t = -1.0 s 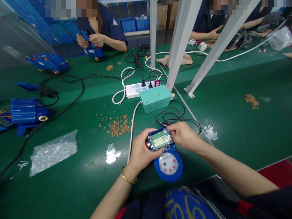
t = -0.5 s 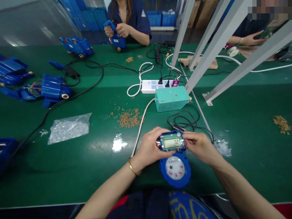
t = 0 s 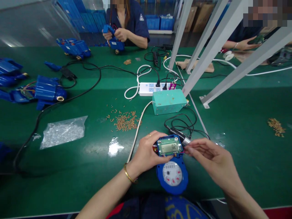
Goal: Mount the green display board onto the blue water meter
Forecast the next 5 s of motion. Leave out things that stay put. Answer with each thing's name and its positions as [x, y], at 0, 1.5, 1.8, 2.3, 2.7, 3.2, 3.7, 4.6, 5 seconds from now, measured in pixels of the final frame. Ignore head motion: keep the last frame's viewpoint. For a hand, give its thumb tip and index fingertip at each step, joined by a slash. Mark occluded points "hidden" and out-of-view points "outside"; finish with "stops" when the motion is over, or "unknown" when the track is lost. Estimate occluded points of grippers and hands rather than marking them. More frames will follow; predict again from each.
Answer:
left hand: [173, 156]/[170, 138] [173, 165]/[173, 138] [173, 161]/[169, 130] [172, 157]/[173, 136] [172, 157]/[170, 138] [176, 158]/[172, 139] [166, 150]/[171, 140] [165, 159]/[171, 140] [168, 176]/[163, 136]
right hand: [188, 150]/[187, 147] [184, 155]/[180, 145] [183, 154]/[178, 145] [183, 151]/[183, 143] [182, 152]/[183, 142] [182, 152]/[183, 142] [180, 155]/[181, 145] [181, 154]/[179, 146] [183, 154]/[183, 147]

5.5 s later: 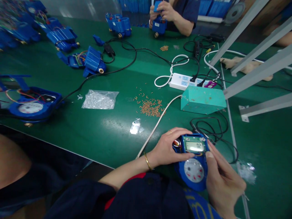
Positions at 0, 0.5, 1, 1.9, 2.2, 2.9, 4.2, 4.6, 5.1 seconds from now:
left hand: [197, 158]/[195, 135] [200, 159]/[196, 135] [198, 158]/[194, 134] [193, 156]/[193, 133] [193, 154]/[194, 133] [195, 154]/[199, 135] [201, 155]/[199, 137] [201, 154]/[198, 136] [196, 158]/[195, 133]
right hand: [208, 153]/[209, 144] [208, 152]/[209, 144] [208, 152]/[207, 142] [198, 151]/[205, 137] [200, 152]/[204, 137] [206, 153]/[209, 139] [213, 156]/[210, 147] [201, 149]/[202, 131] [198, 150]/[200, 133]

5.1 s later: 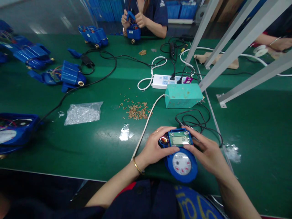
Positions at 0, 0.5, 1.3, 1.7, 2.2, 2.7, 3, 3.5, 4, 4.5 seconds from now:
blue water meter: [180, 156] [180, 157] [175, 151] [176, 151] [178, 155] [177, 155] [178, 156] stops
small copper screw: hidden hidden hidden hidden [152, 116] [176, 118] [174, 120] [171, 130] [171, 132] [169, 134]
left hand: [182, 152]/[178, 129] [181, 152]/[175, 131] [180, 155]/[177, 132] [182, 156]/[178, 133] [182, 156]/[178, 132] [182, 154]/[178, 132] [181, 153]/[178, 132] [182, 154]/[171, 131] stops
right hand: [184, 144]/[184, 127] [185, 144]/[186, 129] [160, 115]/[158, 117] [152, 115]/[152, 117] [149, 116]/[154, 117] [172, 114]/[180, 120] [171, 117]/[176, 123] [168, 130]/[176, 133] [170, 130]/[177, 132] [167, 131]/[176, 133]

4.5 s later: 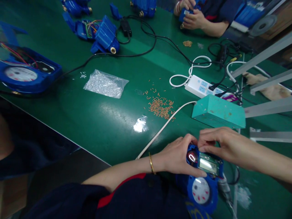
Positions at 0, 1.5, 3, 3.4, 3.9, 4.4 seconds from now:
small copper screw: hidden [173, 119] [212, 175] [212, 173] hidden hidden
left hand: [208, 180]/[198, 148] [207, 179]/[205, 150] [209, 178]/[209, 151] [209, 178]/[209, 152] [209, 179]/[209, 152] [202, 179]/[201, 144]
right hand: [197, 146]/[208, 154] [175, 121]/[173, 122] [215, 176]/[218, 185] [216, 176]/[225, 191] [219, 168]/[225, 151] [209, 172]/[213, 151]

